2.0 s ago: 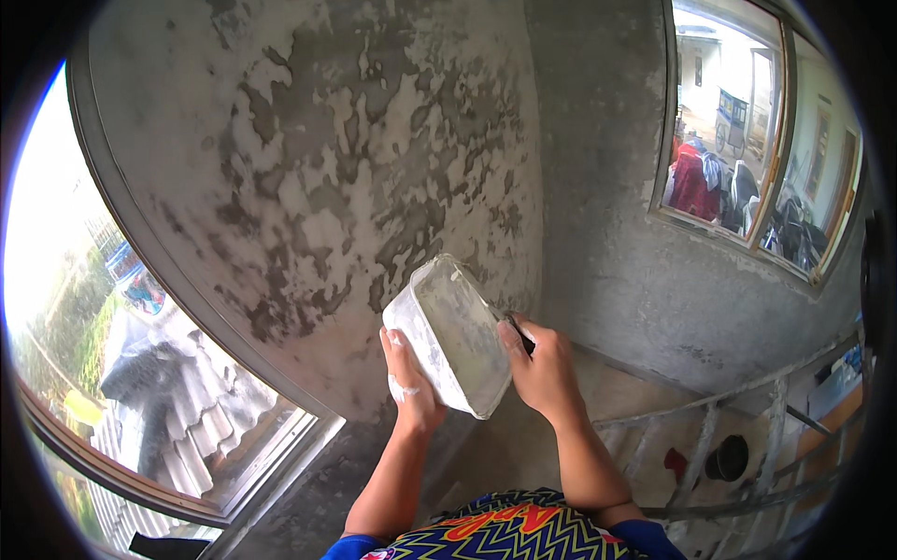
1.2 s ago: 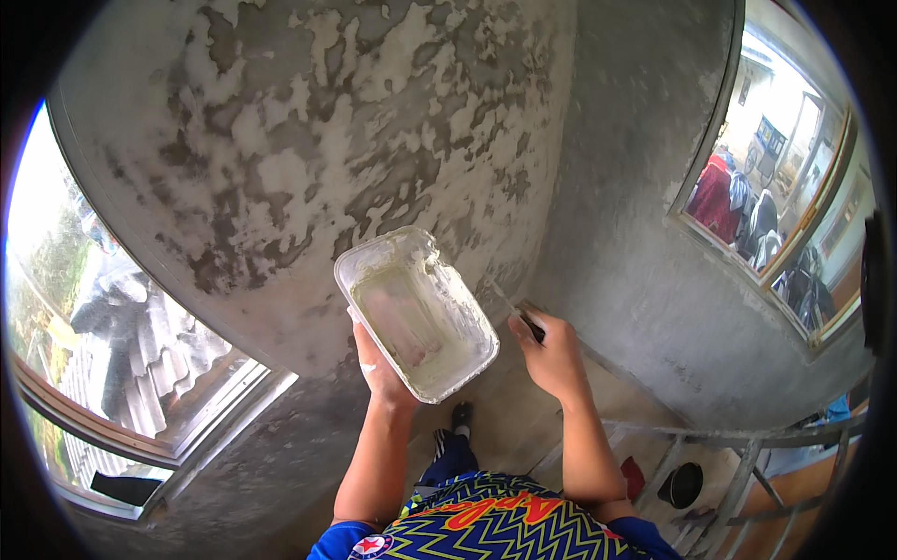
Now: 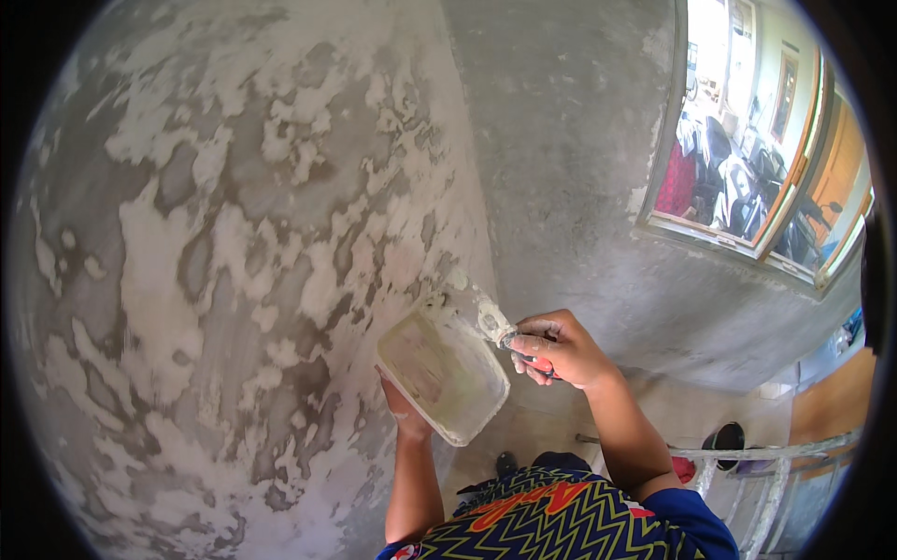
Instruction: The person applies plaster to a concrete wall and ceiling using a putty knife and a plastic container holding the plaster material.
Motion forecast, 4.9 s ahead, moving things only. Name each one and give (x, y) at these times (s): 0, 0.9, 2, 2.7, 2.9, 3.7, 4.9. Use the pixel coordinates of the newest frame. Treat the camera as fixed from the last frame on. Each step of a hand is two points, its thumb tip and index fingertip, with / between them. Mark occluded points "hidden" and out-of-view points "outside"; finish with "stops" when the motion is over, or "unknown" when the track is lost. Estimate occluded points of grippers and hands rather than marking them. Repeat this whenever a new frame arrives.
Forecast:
white plastic plaster container: (440, 371) (458, 285) (423, 314) (425, 320) (422, 340) (442, 333) (414, 386)
putty knife with black and red handle: (495, 325) (498, 195) (472, 174) (463, 182) (452, 200) (467, 161) (468, 299)
left hand: (404, 364)/(414, 344) (420, 285)/(428, 272) (393, 322)/(390, 306) (393, 330)/(392, 312) (392, 350)/(389, 333) (408, 342)/(406, 324) (382, 426)/(378, 385)
right hand: (513, 341)/(517, 358) (509, 208)/(505, 219) (471, 187)/(472, 186) (467, 201)/(470, 185) (452, 227)/(456, 204) (479, 184)/(472, 157) (491, 310)/(469, 292)

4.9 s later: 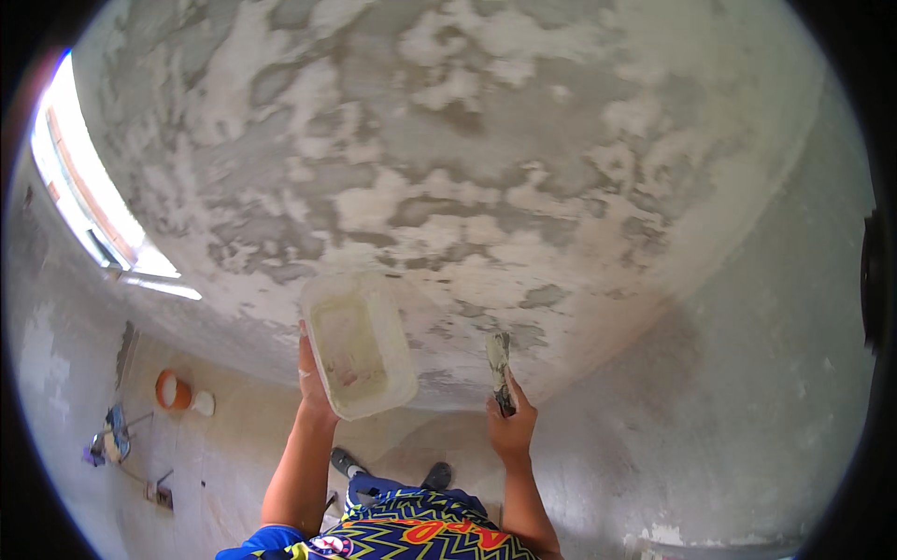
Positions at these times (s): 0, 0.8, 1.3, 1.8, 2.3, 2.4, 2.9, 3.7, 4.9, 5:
white plastic plaster container: (359, 346) (190, 365) (158, 369) (138, 376) (100, 349) (100, 344) (95, 333) hidden (80, 323) (80, 324)
putty knife with black and red handle: (500, 372) (244, 369) (166, 351) (127, 335) (115, 333) (113, 330) (99, 328) (83, 324) stops
left hand: (302, 326)/(349, 309) (152, 380)/(180, 343) (129, 372)/(154, 349) (115, 379)/(131, 359) (83, 352)/(97, 338) (83, 348)/(97, 334) (81, 337)/(95, 324) unknown
right hand: (495, 402)/(509, 371) (268, 393)/(249, 360) (178, 359)/(164, 337) (137, 347)/(127, 331) (120, 334)/(120, 326) (116, 331)/(118, 324) (100, 330)/(103, 323) (83, 332)/(86, 321) stops

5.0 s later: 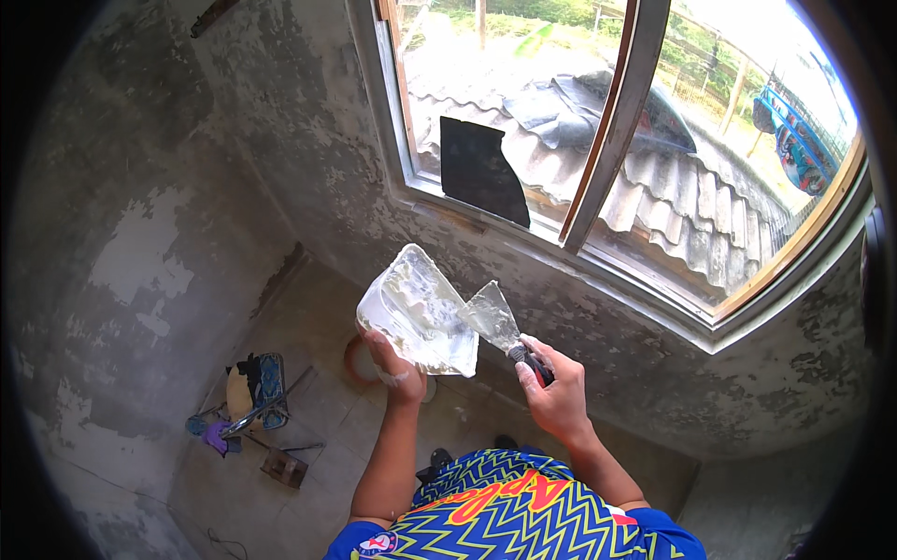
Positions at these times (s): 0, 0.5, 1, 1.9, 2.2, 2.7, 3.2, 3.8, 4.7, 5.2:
white plastic plaster container: (416, 314) (416, 324) (392, 331) (360, 341) (378, 353) (352, 349) (331, 376) (284, 345) (261, 221) (260, 182)
putty knife with black and red handle: (509, 340) (497, 333) (468, 338) (440, 352) (437, 350) (423, 373) (359, 378) (294, 340) (309, 186) (345, 76)
left hand: (364, 336)/(381, 297) (365, 341)/(379, 307) (341, 351)/(359, 314) (308, 370)/(334, 323) (322, 373)/(351, 330) (299, 372)/(325, 329) (276, 391)/(301, 352) (244, 356)/(270, 331) (235, 216)/(265, 205) (243, 175)/(266, 166)
right hand: (524, 367)/(528, 338) (512, 362)/(516, 331) (482, 366)/(485, 337) (460, 383)/(460, 351) (457, 378)/(454, 345) (446, 401)/(438, 367) (376, 396)/(366, 365) (306, 350)/(301, 331) (308, 197)/(314, 192) (338, 89)/(347, 104)

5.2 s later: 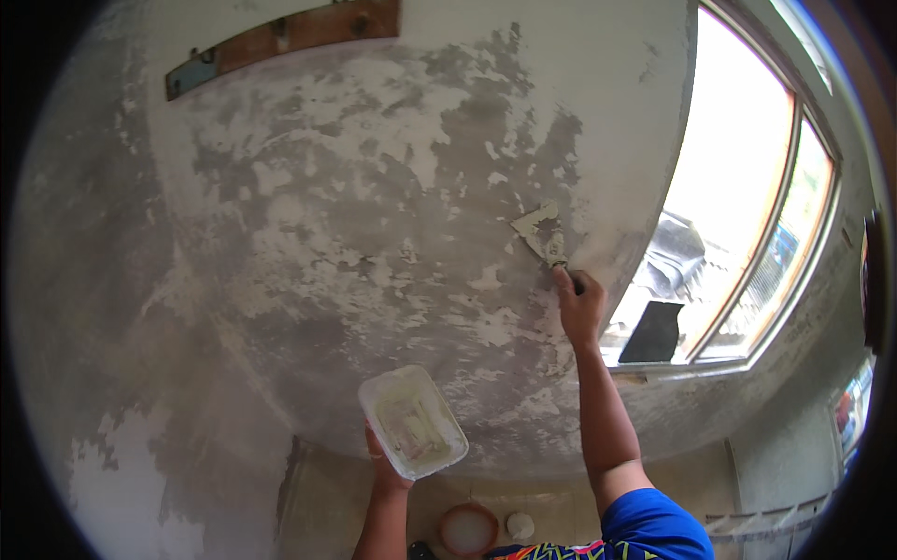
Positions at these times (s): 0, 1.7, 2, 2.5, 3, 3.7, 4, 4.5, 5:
white plastic plaster container: (412, 421) (458, 389) (465, 386) (489, 384) (480, 392) (448, 393) (433, 389) (437, 321) (387, 332)
putty knife with black and red handle: (552, 253) (625, 274) (576, 336) (643, 260) (584, 365) (569, 202) (552, 299) (568, 332) (501, 380)
left hand: (366, 415)/(396, 390) (418, 377)/(444, 358) (430, 373)/(453, 356) (449, 370)/(475, 354) (441, 378)/(466, 363) (404, 381)/(430, 359) (388, 382)/(416, 358) (372, 320)/(409, 278) (310, 351)/(345, 285)
right hand: (554, 273)/(560, 293) (610, 297)/(638, 274) (568, 349)/(594, 333) (632, 288)/(651, 259) (584, 388)/(588, 365) (568, 260)/(577, 210) (558, 346)/(562, 299) (599, 371)/(590, 316) (547, 389)/(529, 356)

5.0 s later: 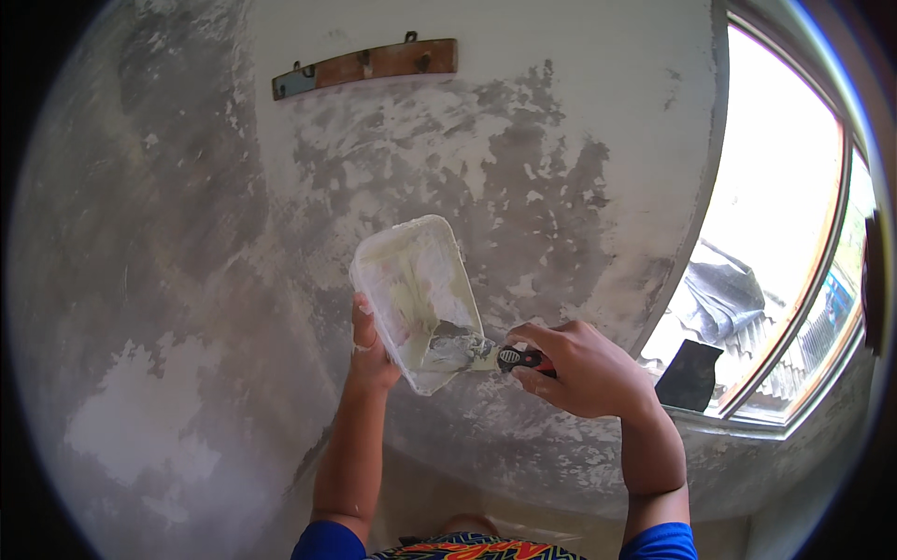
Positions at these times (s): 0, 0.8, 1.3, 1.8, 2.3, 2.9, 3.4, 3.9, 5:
white plastic plaster container: (416, 302) (343, 358) (333, 373) (309, 388) (279, 329) (221, 342) (189, 359) (188, 342) (160, 374)
putty knife with black and red handle: (491, 356) (396, 401) (391, 416) (358, 393) (312, 317) (275, 262) (246, 236) (262, 238) (206, 263)
left hand: (350, 297)/(395, 263) (291, 374)/(319, 314) (281, 386)/(315, 351) (263, 392)/(302, 369) (245, 331)/(272, 316) (192, 341)/(208, 330) (166, 364)/(171, 353) (166, 340)/(175, 329) (138, 372)/(151, 358)
right hand: (529, 374)/(521, 342) (429, 421)/(427, 404) (416, 438)/(412, 402) (367, 414)/(359, 400) (313, 325)/(309, 336) (271, 271)/(271, 265) (240, 257)/(253, 241) (262, 258)/(269, 236) (200, 277)/(212, 260)

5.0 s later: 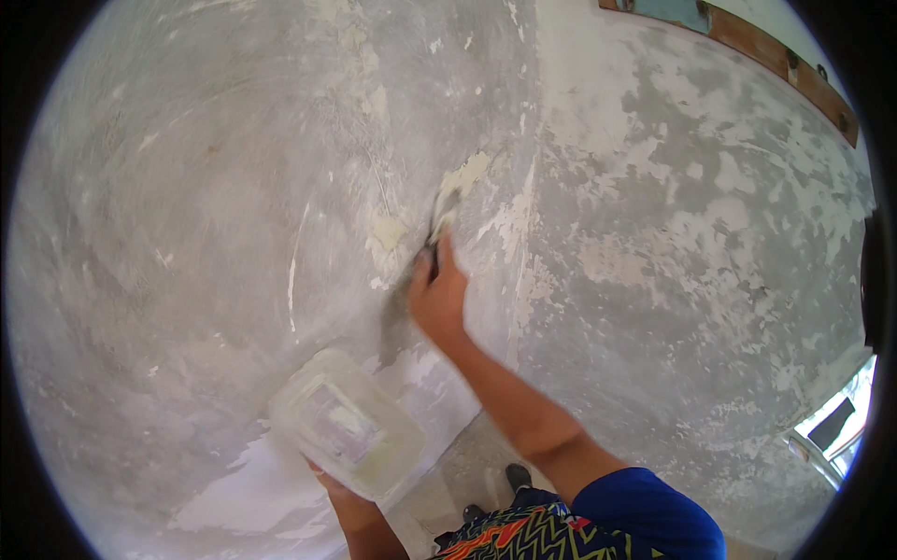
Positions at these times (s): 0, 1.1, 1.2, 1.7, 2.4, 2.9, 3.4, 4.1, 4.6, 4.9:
white plastic plaster container: (348, 426) (360, 414) (359, 416) (375, 410) (387, 384) (359, 382) (350, 389) (359, 400) (343, 436) (341, 461)
putty knife with black and red handle: (437, 235) (523, 193) (505, 178) (528, 218) (512, 223) (507, 240) (449, 317) (458, 290) (410, 309) (434, 376)
left hand: (302, 430)/(321, 395) (304, 417)/(322, 379) (303, 421)/(319, 383) (323, 407)/(338, 368) (336, 398)/(348, 348) (306, 381)/(319, 339) (300, 394)/(312, 356) (315, 405)/(329, 370) (303, 441)/(313, 406) (294, 479)/(303, 439)
right hand: (427, 259)/(448, 229) (517, 226)/(516, 202) (505, 216)/(506, 195) (511, 247)/(516, 222) (507, 227)/(503, 216) (505, 272)/(502, 243) (456, 348)/(460, 310) (474, 324)/(467, 280) (416, 346)/(416, 304) (446, 399)/(439, 374)

